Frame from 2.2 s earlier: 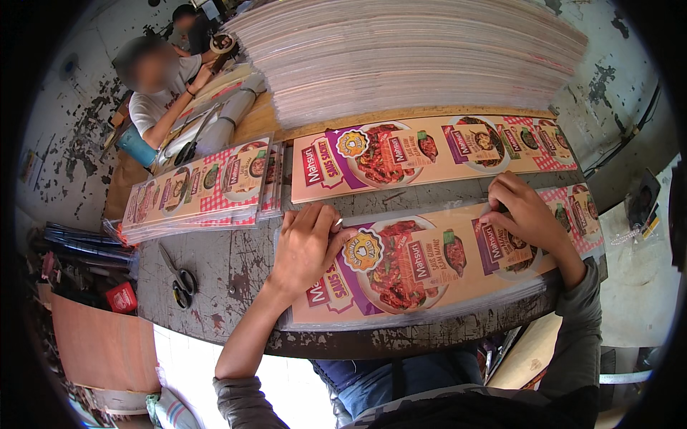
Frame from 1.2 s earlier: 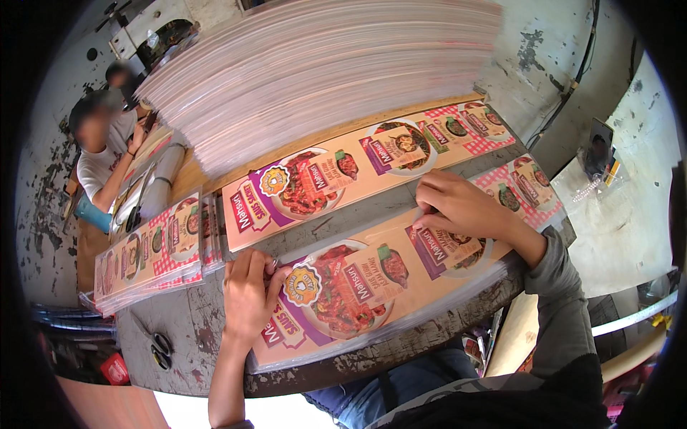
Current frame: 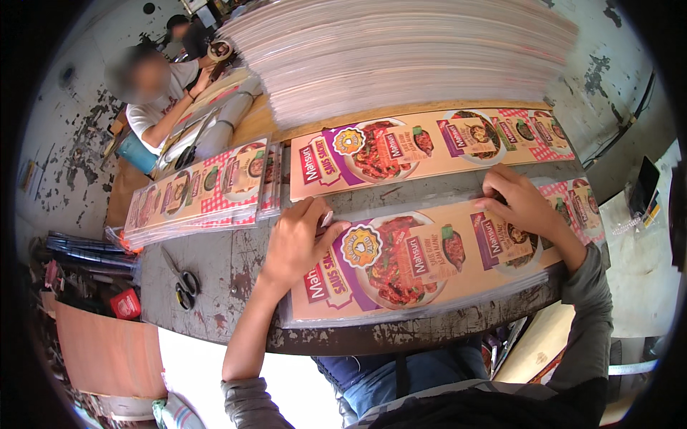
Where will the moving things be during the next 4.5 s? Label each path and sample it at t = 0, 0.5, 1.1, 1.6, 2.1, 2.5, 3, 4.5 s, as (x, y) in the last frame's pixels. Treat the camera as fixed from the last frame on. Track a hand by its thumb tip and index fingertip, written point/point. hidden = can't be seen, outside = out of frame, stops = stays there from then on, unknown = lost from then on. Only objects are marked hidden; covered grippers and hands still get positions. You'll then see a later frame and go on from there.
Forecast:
printed sauce display card in clear sleeve: (462, 247) (462, 245) (459, 246) (440, 247) (292, 240) (174, 162) (194, 183) (189, 201)
left hand: (342, 225)/(323, 219) (322, 214)/(303, 209) (291, 217)/(288, 207) (272, 341)/(305, 285) (271, 276)/(278, 244) (143, 186)/(147, 175) (162, 208)/(161, 213) (408, 415)/(489, 421)
right hand: (482, 206)/(496, 195) (539, 185)/(553, 184) (550, 170)/(557, 175) (548, 166)/(553, 175) (543, 181)/(551, 167) (498, 164)/(503, 156) (475, 140)/(480, 116) (473, 146)/(472, 117)

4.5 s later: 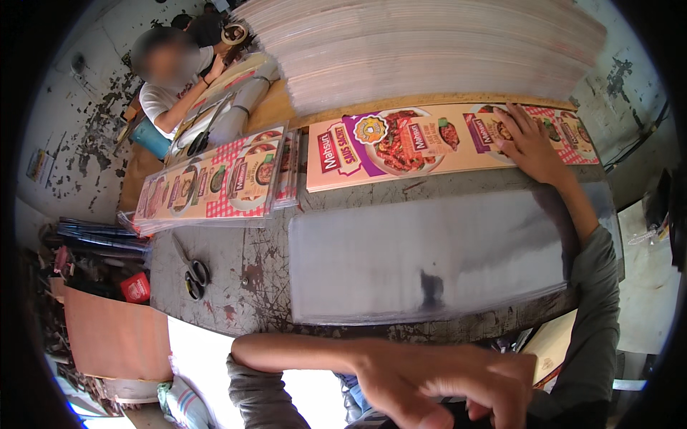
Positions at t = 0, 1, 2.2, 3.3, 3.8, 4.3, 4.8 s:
printed sauce display card: (457, 137) (463, 139) (475, 136) (431, 106) (295, 116) (463, 175) (486, 182)
clear plastic sleeve: (449, 254) (449, 254) (463, 255) (469, 259) (469, 259) (455, 264) (452, 271)
left hand: outside (282, 240)/(285, 156) (365, 226)/(367, 212) (376, 234)/(363, 235) (379, 231)/(361, 232) (380, 224)/(358, 226) (323, 237)/(308, 219)
right hand: (498, 142)/(497, 111) (496, 148)/(500, 109) (504, 148)/(532, 94) (496, 84)/(519, 64) (347, 84)/(399, 66) (511, 143)/(529, 133) (529, 150)/(540, 150)

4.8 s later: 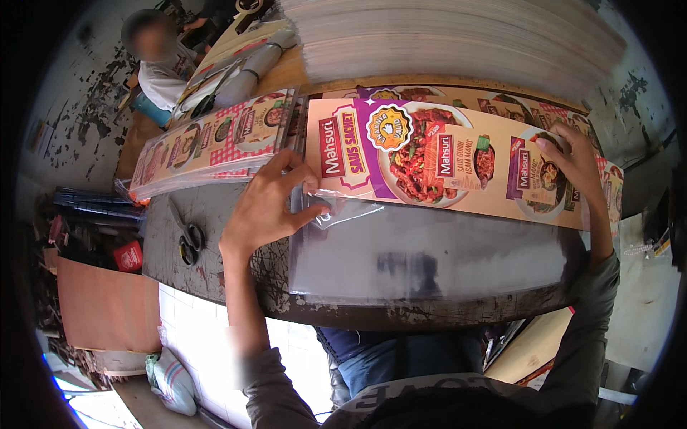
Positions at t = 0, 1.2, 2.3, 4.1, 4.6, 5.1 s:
printed sauce display card: (496, 165) (497, 165) (493, 182) (489, 193) (490, 197) (489, 204)
left hand: (325, 205)/(312, 186) (310, 195)/(298, 157) (303, 195)/(300, 155) stops
right hand: (538, 142)/(549, 145) (543, 144)/(552, 143) (528, 161)/(534, 151) (515, 167)/(506, 151) (515, 171)/(505, 154) (513, 172)/(505, 157)

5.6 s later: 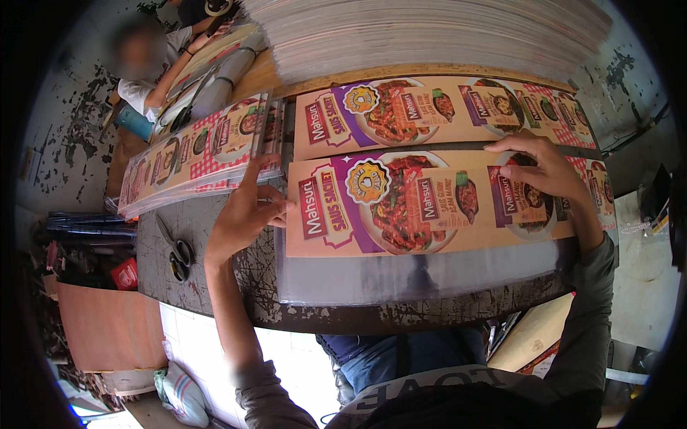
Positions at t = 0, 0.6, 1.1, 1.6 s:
printed sauce display card: (478, 199) (479, 214) (464, 209) (463, 208)
clear plastic sleeve: (451, 257) (452, 257) (454, 249) (461, 246)
left hand: (288, 203)/(278, 160) (282, 205)/(294, 173) (268, 195)/(272, 172) (358, 220)/(337, 166)
right hand: (501, 173)/(491, 150) (504, 192)/(489, 160) (535, 185)/(528, 142) (555, 198)/(563, 157)

